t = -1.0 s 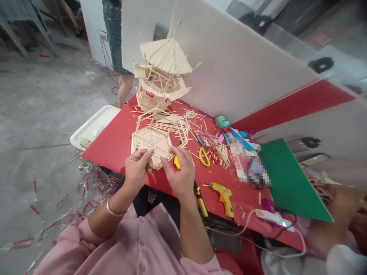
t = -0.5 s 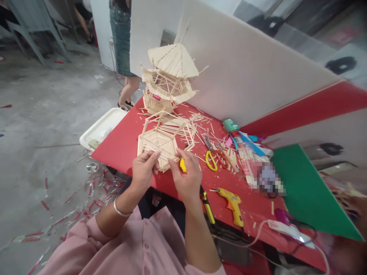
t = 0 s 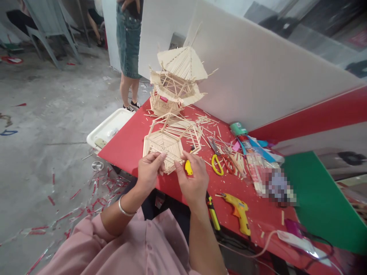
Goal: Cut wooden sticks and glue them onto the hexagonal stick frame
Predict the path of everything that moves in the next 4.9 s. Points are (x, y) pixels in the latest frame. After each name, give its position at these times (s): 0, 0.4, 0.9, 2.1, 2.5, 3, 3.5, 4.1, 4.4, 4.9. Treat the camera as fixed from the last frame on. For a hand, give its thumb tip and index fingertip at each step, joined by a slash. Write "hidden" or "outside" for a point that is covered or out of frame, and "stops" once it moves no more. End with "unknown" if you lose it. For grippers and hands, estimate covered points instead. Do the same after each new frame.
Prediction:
left hand: (167, 153)/(163, 162) (168, 153)/(164, 162) (167, 153)/(163, 161) (167, 153)/(164, 162) (160, 151)/(160, 160) (159, 150)/(156, 162) (160, 152)/(152, 143) (164, 156)/(158, 154) stops

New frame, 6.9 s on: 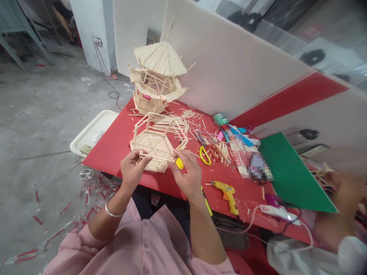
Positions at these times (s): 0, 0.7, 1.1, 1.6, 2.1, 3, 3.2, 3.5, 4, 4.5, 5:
left hand: (151, 155)/(146, 155) (151, 155)/(146, 155) (151, 155)/(146, 155) (151, 155)/(146, 155) (151, 155)/(146, 155) (151, 155)/(146, 156) (151, 155)/(146, 156) (151, 155)/(146, 155) (151, 156)/(146, 155) (138, 155)/(141, 149) (128, 143)/(128, 131)
right hand: (170, 162)/(171, 151) (170, 161)/(171, 151) (170, 161)/(171, 151) (170, 161)/(171, 150) (170, 161)/(171, 151) (170, 162)/(171, 151) (170, 162)/(171, 151) (170, 162)/(171, 151) (170, 161)/(171, 151) (182, 166)/(183, 155) (171, 186)/(167, 179)

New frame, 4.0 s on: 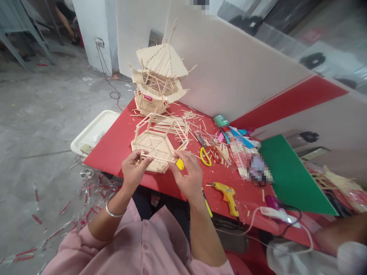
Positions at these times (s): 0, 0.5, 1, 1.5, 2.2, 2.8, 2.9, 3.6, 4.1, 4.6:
hexagonal stick frame: (158, 143) (158, 143) (160, 147) (159, 150) (161, 150) (164, 144) stops
left hand: (152, 156)/(147, 155) (140, 155)/(142, 150) (130, 143)/(129, 132) (135, 144)/(138, 139) (137, 153)/(137, 152) (141, 156)/(136, 162) (142, 156)/(136, 162) (141, 156)/(137, 161) (140, 156)/(139, 156) (139, 156)/(136, 157)
right hand: (171, 162)/(173, 152) (183, 166)/(184, 156) (171, 186)/(168, 180) (156, 181)/(156, 169) (196, 149)/(192, 149) (179, 134)/(179, 133) (179, 136)/(178, 133) (203, 121)/(202, 121) (178, 137)/(179, 135) (218, 112)/(215, 113)

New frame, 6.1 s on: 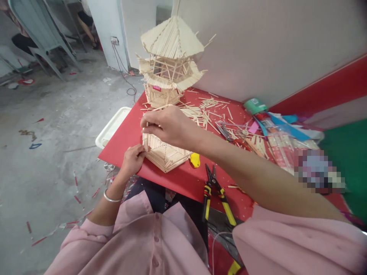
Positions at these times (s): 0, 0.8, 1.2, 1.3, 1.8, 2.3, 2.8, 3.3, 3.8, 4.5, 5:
long wooden stick: (144, 136) (144, 137) (146, 141) (146, 140) (147, 142) (147, 144) (147, 143) (148, 138) (148, 137) (147, 139) (146, 140)
right hand: (144, 129)/(145, 132) (143, 130)/(145, 135) (144, 132)/(146, 137) (145, 132)/(145, 136) (142, 139)/(134, 130) (145, 142)/(140, 139) (145, 141)/(140, 140) (147, 137)/(139, 133) (148, 135)/(137, 128) (146, 133)/(151, 140) (145, 132)/(150, 143)

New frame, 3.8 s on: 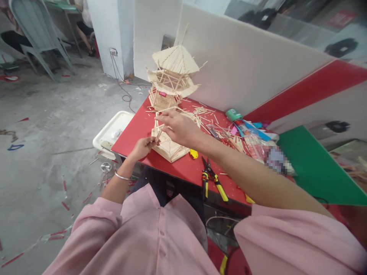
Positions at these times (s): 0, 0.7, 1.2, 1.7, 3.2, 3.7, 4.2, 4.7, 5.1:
hexagonal stick frame: (173, 144) (172, 143) (173, 143) (174, 143) (173, 145) (173, 144) (173, 144) (173, 142) (174, 135)
long wooden stick: (160, 131) (159, 132) (159, 133) (160, 132) (158, 134) (159, 133) (159, 131) (160, 131) (173, 116)
right hand: (165, 126)/(155, 121) (163, 124)/(165, 132) (163, 124)/(165, 133) (166, 122)/(168, 132) (168, 122)/(164, 127) (168, 122)/(166, 128) (169, 124)/(163, 128) (168, 123)/(162, 127) (180, 106)/(175, 102)

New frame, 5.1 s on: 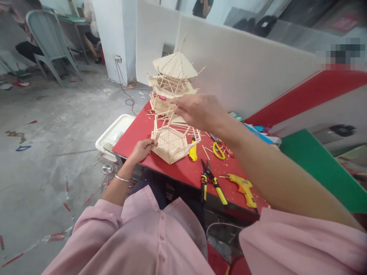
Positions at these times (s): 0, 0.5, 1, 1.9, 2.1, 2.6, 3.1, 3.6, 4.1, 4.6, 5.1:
long wooden stick: (170, 118) hidden hidden hidden hidden hidden (163, 128) (165, 138) (165, 136) (234, 110) (194, 128)
left hand: (154, 145)/(156, 147) (154, 145)/(154, 149) (154, 145)/(154, 149) (155, 145)/(155, 149) (154, 145)/(155, 149) (154, 145)/(155, 149) (154, 145)/(157, 147) (160, 149)/(162, 150) stops
right hand: (177, 109)/(172, 105) (189, 157)/(185, 158) (158, 172)/(155, 172) (158, 171)/(154, 171) (157, 170)/(154, 171) (156, 172)/(153, 170) (162, 128)/(163, 132) (167, 133)/(169, 138) (167, 132)/(169, 136) (233, 108)/(230, 109) (202, 132)/(196, 130)

